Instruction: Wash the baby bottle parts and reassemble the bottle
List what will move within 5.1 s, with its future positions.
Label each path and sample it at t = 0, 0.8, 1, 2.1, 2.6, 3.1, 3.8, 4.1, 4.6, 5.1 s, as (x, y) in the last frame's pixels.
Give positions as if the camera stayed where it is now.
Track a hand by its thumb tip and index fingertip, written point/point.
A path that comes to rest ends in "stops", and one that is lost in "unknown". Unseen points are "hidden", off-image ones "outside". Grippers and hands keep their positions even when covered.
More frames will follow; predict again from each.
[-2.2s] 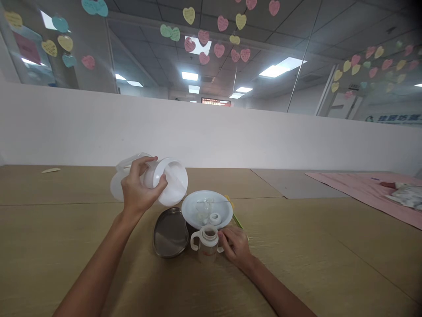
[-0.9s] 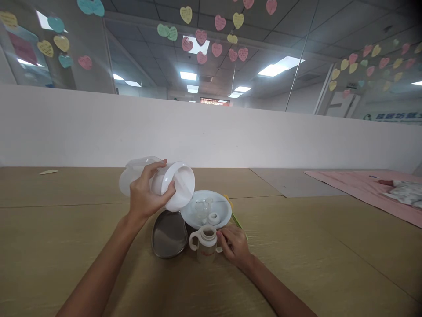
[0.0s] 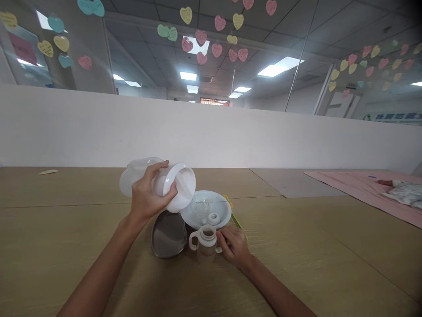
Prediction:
translucent lidded pitcher: (157, 184) (171, 204) (169, 201) hidden (131, 201) stops
yellow sponge brush with green handle: (233, 215) (233, 215) (233, 215) (233, 215) (233, 215) (233, 215) (237, 204) (234, 203) (242, 197) (245, 191)
left hand: (174, 184)/(167, 167) (192, 197)/(192, 179) (192, 197)/(192, 178) unknown
right hand: (219, 235)/(218, 241) (219, 235)/(218, 242) (219, 235)/(218, 242) (219, 236)/(219, 245) (240, 213)/(233, 216) (233, 220)/(231, 217) (238, 220)/(232, 214) (238, 219)/(232, 213) (234, 213)/(231, 215) (239, 212)/(239, 201)

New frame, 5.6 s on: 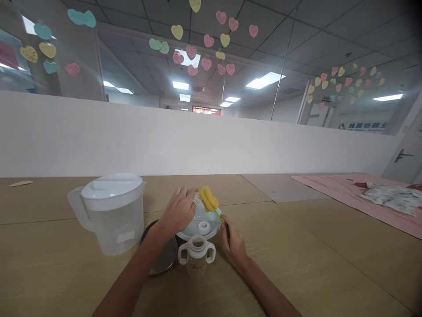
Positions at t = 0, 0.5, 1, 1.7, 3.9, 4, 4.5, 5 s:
yellow sponge brush with green handle: (215, 209) (213, 211) (210, 213) (202, 218) (207, 207) (206, 207) (208, 208) (204, 212)
weighted bottle straw with disc: (196, 199) (193, 194) (188, 191) (186, 189) (150, 241) stops
clear dome bottle cap: (191, 217) (191, 217) (191, 217) (191, 217) (191, 217) (193, 214) (196, 210) (183, 203)
left hand: (194, 200)/(198, 193) (192, 195)/(195, 182) (196, 193)/(191, 190) (188, 185)/(194, 183) (192, 215)/(192, 214) (197, 214)/(197, 211) (200, 217)/(198, 207) (189, 209)/(196, 187)
right hand: (223, 228)/(220, 217) (221, 230)/(217, 219) (221, 231)/(216, 220) (219, 234)/(211, 223) (228, 228)/(221, 216) (228, 228)/(221, 217) (228, 225)/(224, 217) (224, 229)/(220, 221)

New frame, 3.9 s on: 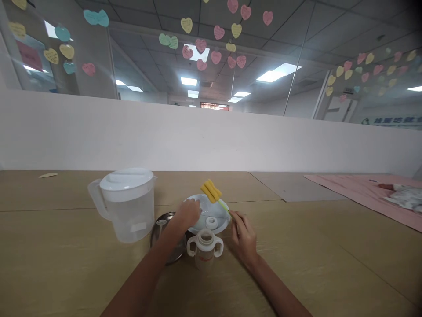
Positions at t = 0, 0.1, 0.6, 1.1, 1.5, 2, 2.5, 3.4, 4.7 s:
yellow sponge brush with green handle: (220, 200) (219, 200) (222, 202) (217, 205) (215, 212) (221, 214) (228, 211) (227, 218) (222, 212)
clear dome bottle cap: (204, 209) (203, 208) (205, 205) (196, 196) (201, 202) (211, 206) (223, 200) (214, 209) (169, 219)
left hand: (200, 210)/(200, 209) (205, 209)/(205, 206) (208, 212)/(206, 202) (197, 204)/(205, 182) (205, 195)/(211, 183) (214, 195)/(221, 188) (219, 210)/(223, 193) (216, 222)/(223, 203) (174, 222)/(182, 207)
right hand: (236, 224)/(229, 212) (236, 223)/(229, 212) (236, 221)/(232, 213) (232, 224)/(228, 217) (231, 229)/(226, 222) (232, 226)/(230, 230) (233, 221)/(242, 235) (230, 225)/(238, 239) (231, 224)/(239, 233)

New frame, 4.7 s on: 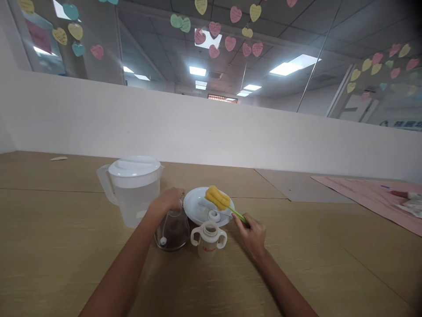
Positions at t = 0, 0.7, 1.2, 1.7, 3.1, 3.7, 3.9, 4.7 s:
yellow sponge brush with green handle: (226, 205) (225, 206) (225, 205) (224, 206) (235, 206) (235, 200) (234, 206) (231, 203)
clear dome bottle cap: (175, 208) (178, 210) (182, 219) stops
clear silicone nipple: (204, 214) (204, 214) (204, 214) (202, 211) (213, 189) (211, 186) (212, 188) hidden
left hand: (178, 211)/(186, 197) (181, 212)/(188, 201) (190, 207)/(198, 203) (202, 211)/(202, 213) (216, 178)/(218, 179) (219, 194)/(217, 176) (217, 195)/(217, 180) unknown

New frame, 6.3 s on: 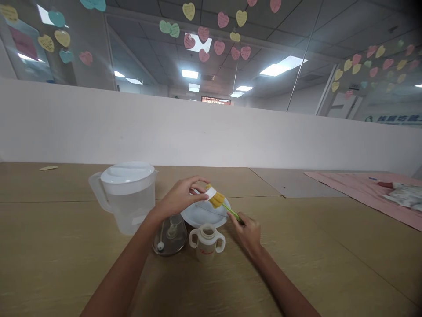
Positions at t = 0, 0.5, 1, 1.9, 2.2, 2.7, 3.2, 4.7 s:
baby bottle with two handles: (206, 242) (206, 242) (206, 242) (206, 242) (206, 242) (206, 242) (208, 245) (194, 193)
white screw collar ring: (210, 193) (207, 184) (207, 192) (172, 230) stops
left hand: (209, 195)/(211, 184) (204, 190)/(208, 181) (203, 195)/(208, 187) (178, 229)/(180, 222) (177, 230)/(179, 222) (183, 214)/(184, 216) (210, 256)/(214, 238) (200, 197)/(209, 193)
right hand: (231, 215)/(238, 225) (230, 216)/(238, 226) (230, 217)/(239, 228) (230, 218)/(239, 228) (230, 218)/(239, 228) (231, 217)/(239, 228) (233, 216)/(240, 227) (234, 216)/(237, 216)

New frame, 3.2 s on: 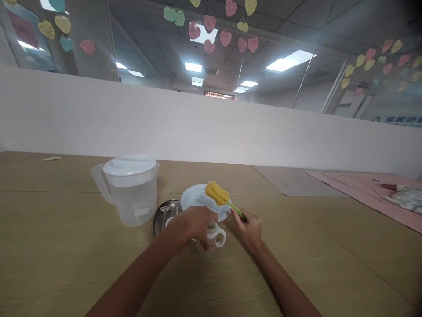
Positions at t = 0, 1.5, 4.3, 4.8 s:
baby bottle with two handles: (208, 239) (195, 188) (213, 244) (213, 244)
yellow sponge brush with green handle: (227, 202) (223, 203) (232, 215) (234, 214)
left hand: (210, 250)/(214, 233) (201, 192)/(210, 189) (193, 211)/(191, 205) (167, 218)/(169, 219)
right hand: (233, 212)/(240, 223) (234, 212)/(238, 212) (236, 218)/(237, 223) (237, 215)/(239, 221)

